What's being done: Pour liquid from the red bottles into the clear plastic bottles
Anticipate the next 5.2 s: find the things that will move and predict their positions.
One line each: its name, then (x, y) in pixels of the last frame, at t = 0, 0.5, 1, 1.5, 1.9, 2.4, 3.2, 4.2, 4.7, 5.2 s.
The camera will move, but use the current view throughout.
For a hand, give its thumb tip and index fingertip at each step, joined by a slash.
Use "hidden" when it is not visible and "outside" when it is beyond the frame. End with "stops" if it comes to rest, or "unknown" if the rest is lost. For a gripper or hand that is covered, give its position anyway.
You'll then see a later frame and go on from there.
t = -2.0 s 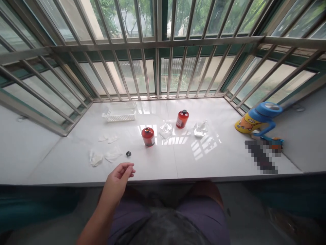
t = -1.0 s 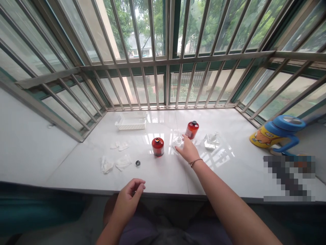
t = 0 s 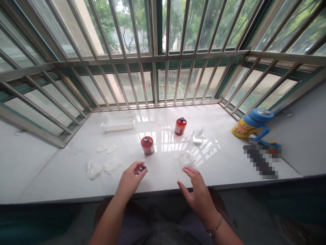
red bottle: (148, 146) (148, 146) (150, 146) (160, 166) (160, 166) (160, 167) (160, 167) (158, 162) stops
small black cap: (143, 168) (167, 179) (171, 174) (162, 163) (159, 162) (159, 162) (159, 162) (158, 157) stops
white spray pump top: (93, 169) (93, 169) (93, 169) (93, 169) (93, 169) (93, 169) (93, 169) (93, 169) (98, 162) (103, 154)
left hand: (146, 169)/(144, 164) (161, 170)/(157, 164) (158, 147)/(150, 138) (168, 170)/(161, 156) (168, 171)/(161, 156) (167, 171)/(160, 156) (167, 171)/(160, 156) (118, 158)/(111, 152) (95, 161)/(90, 160) (104, 155)/(95, 152)
right hand: (182, 182)/(183, 169) (168, 182)/(164, 173) (170, 177)/(171, 171) (164, 166)/(163, 155) (163, 166)/(162, 152) (162, 171)/(168, 153) (163, 173)/(169, 157) (175, 192)/(176, 179) (183, 192)/(184, 180) (181, 164)/(193, 153)

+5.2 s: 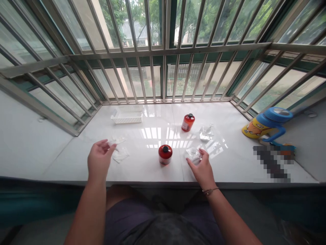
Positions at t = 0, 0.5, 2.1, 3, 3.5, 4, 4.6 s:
clear square bottle: (194, 156) (177, 182) (168, 180) (170, 182) (169, 182) (171, 182) (176, 186)
white spray pump top: (114, 143) (166, 174) (172, 174) (173, 176) (172, 176) (175, 177) (182, 183)
left hand: (115, 144)/(107, 141) (166, 183)/(157, 170) (174, 190)/(163, 167) (174, 191)/(165, 169) (177, 193)/(164, 169) (179, 196)/(165, 170) (182, 192)/(170, 172)
right hand: (187, 158)/(200, 149) (175, 191)/(185, 170) (183, 190)/(186, 169) (182, 192)/(190, 167) (187, 189)/(191, 170) unknown

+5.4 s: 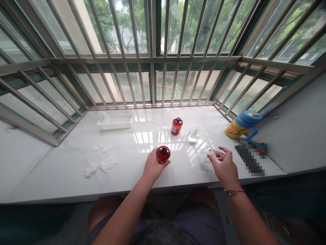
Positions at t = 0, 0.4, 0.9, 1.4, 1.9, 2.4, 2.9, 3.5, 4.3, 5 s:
red bottle: (162, 155) (182, 148) stops
red bottle: (177, 127) (177, 127) (177, 127) (177, 127) (177, 127) (177, 127) (177, 126) (150, 134) (120, 154) (119, 154)
small black cap: (164, 150) (184, 143) stops
clear square bottle: (194, 137) (194, 137) (194, 137) (194, 137) (194, 137) (194, 137) (194, 137) (194, 137) (193, 134) (149, 160)
crumpled white tissue: (108, 163) (108, 163) (105, 166) (136, 151) (158, 159) (129, 160) (102, 161) stops
left hand: (169, 161)/(162, 149) (189, 155)/(181, 142) (126, 163)/(124, 157) (138, 156)/(138, 150) (156, 165)/(157, 157) (115, 161)/(110, 157) (180, 127)/(174, 117) (152, 135)/(152, 125) (126, 153)/(125, 147) (126, 153)/(125, 147)
right hand: (208, 155)/(219, 148) (207, 152)/(214, 144) (212, 163)/(222, 157) (204, 166)/(210, 162) (204, 166)/(210, 163) (204, 166)/(210, 162) (205, 165)/(209, 161) (207, 166)/(210, 162) (191, 126)/(195, 129) (145, 154)/(148, 151)

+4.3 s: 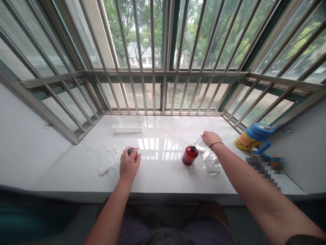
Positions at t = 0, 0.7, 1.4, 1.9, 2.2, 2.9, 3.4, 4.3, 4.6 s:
red bottle: (132, 155) (132, 155) (132, 154) (132, 155) (132, 154) (132, 155) (135, 153) (145, 157) (145, 157)
clear square bottle: (212, 165) (212, 165) (212, 165) (212, 165) (214, 162) (203, 142) stops
clear square bottle: (202, 142) (159, 163) (159, 165) (159, 165) (159, 165) (159, 165) (169, 173) (173, 180) (174, 180)
white spray pump top: (214, 161) (214, 161) (214, 161) (214, 161) (217, 159) (206, 137) stops
white spray pump top: (205, 141) (205, 141) (205, 141) (205, 141) (205, 141) (205, 141) (167, 169) (169, 177) (170, 177)
left hand: (138, 155)/(138, 149) (138, 154)/(138, 149) (139, 154)/(138, 149) (139, 154)/(137, 149) (139, 154)/(137, 149) (139, 154)/(138, 149) (141, 154)/(140, 145) (170, 180)/(171, 168) (171, 179)/(175, 173)
right hand: (200, 134)/(204, 137) (156, 157)/(159, 154) (185, 171)/(187, 170) (185, 161)/(186, 156) (207, 173)/(210, 167) (171, 161)/(175, 147) (167, 180)/(168, 164) (170, 187)/(177, 166) (169, 187)/(176, 168)

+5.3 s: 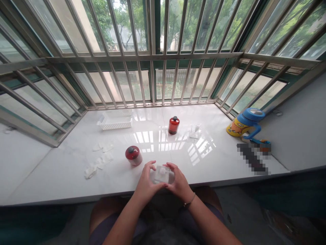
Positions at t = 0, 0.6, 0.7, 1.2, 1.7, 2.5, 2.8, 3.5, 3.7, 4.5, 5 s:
white spray pump top: (162, 171) (162, 170) (162, 170) (158, 167) (158, 166) (158, 166) (158, 166) (160, 166) (159, 165) (159, 163) (161, 161)
left hand: (165, 183)/(158, 168) (165, 179)/(158, 165) (166, 178)/(161, 165) (160, 170)/(159, 164) (159, 170)/(159, 162) (160, 170)/(159, 162) (161, 171)/(161, 164) (161, 171)/(162, 166) (161, 169)/(161, 163) (161, 168)/(161, 161) (163, 166)/(162, 163)

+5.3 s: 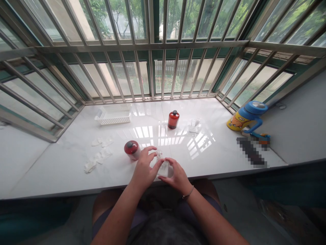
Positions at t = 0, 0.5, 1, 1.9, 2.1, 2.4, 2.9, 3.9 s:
white spray pump top: (159, 156) (159, 155) (158, 158) (162, 158) (163, 162) (165, 164) (171, 161) (174, 159)
left hand: (161, 159)/(160, 156) (160, 159)/(161, 155) (160, 162)/(160, 157) (163, 163)/(163, 158) (164, 166)/(163, 160) (163, 168)/(163, 161) (166, 178)/(160, 160) (169, 178)/(160, 159)
right hand: (160, 177)/(165, 159) (160, 177)/(165, 159) (160, 177)/(165, 159) (160, 178)/(165, 159) (163, 179)/(167, 157) (164, 166)/(164, 162) (169, 164)/(170, 161) (172, 163)/(175, 160)

